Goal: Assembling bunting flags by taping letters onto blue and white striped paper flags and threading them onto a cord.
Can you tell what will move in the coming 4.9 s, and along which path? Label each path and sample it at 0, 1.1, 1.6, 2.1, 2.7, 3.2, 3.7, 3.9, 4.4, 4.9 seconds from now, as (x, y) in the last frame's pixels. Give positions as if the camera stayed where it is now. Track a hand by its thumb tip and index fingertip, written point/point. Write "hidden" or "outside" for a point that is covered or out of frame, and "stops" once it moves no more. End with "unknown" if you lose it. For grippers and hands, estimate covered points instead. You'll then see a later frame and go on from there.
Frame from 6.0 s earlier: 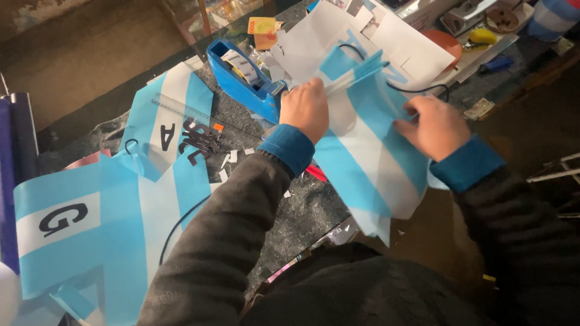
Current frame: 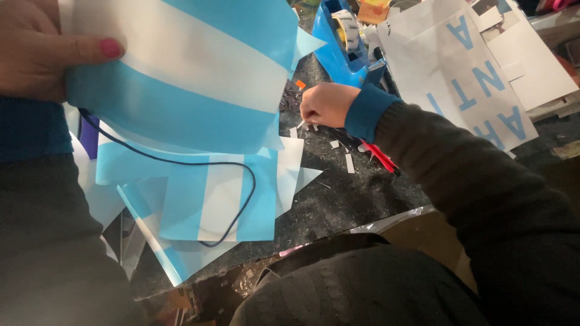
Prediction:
bunch of blue and white striped flags on a cord: (186, 59) (195, 58) (209, 69) (219, 76) (281, 106) (329, 106) (285, 74) (299, 102) (282, 162) (285, 158)
small white paper scrap: (302, 124) (306, 117) (390, 86) (415, 62) stops
right hand: (308, 124)/(309, 121) (307, 121)/(319, 115) (389, 92)/(404, 97) (403, 75)/(357, 81) (417, 121)/(354, 91) (469, 109)/(375, 101) (403, 116)/(345, 106) (395, 124)/(350, 111) (348, 167)/(338, 139) (351, 169)/(343, 144)

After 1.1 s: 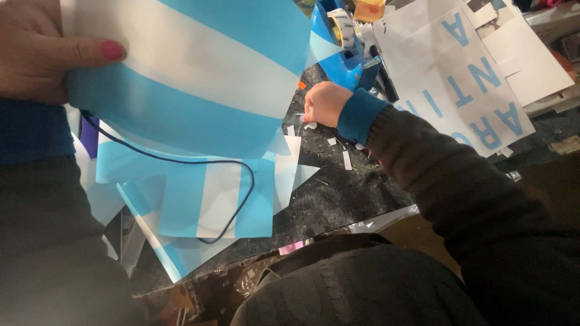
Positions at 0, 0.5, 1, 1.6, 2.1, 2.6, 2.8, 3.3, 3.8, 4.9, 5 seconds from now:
bunch of blue and white striped flags on a cord: (190, 59) (205, 70) (215, 77) (277, 106) (325, 104) (281, 74) (295, 102) (279, 162) (282, 158) (275, 154) (275, 154)
small white paper scrap: (302, 117) (385, 86) (409, 62) stops
right hand: (304, 121)/(315, 115) (384, 92)/(399, 96) (397, 74)/(353, 80) (412, 118)/(349, 91) (462, 106)/(370, 99) (398, 114)/(341, 105) (390, 122)/(345, 110) (344, 166)/(334, 138) (348, 168)/(339, 144) (350, 177)/(346, 139) (351, 176)/(347, 139)

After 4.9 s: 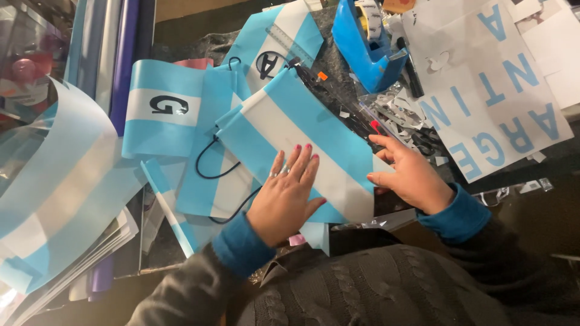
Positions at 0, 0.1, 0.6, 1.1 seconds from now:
bunch of blue and white striped flags on a cord: (297, 149) (298, 150) (304, 152) (337, 134)
left hand: (323, 204)/(314, 159) (316, 211)/(307, 168) (323, 228)/(299, 177) (270, 221)/(254, 189)
right hand: (371, 178)/(370, 140) (372, 177)/(371, 140) (370, 169)/(376, 136) (394, 160)/(407, 128)

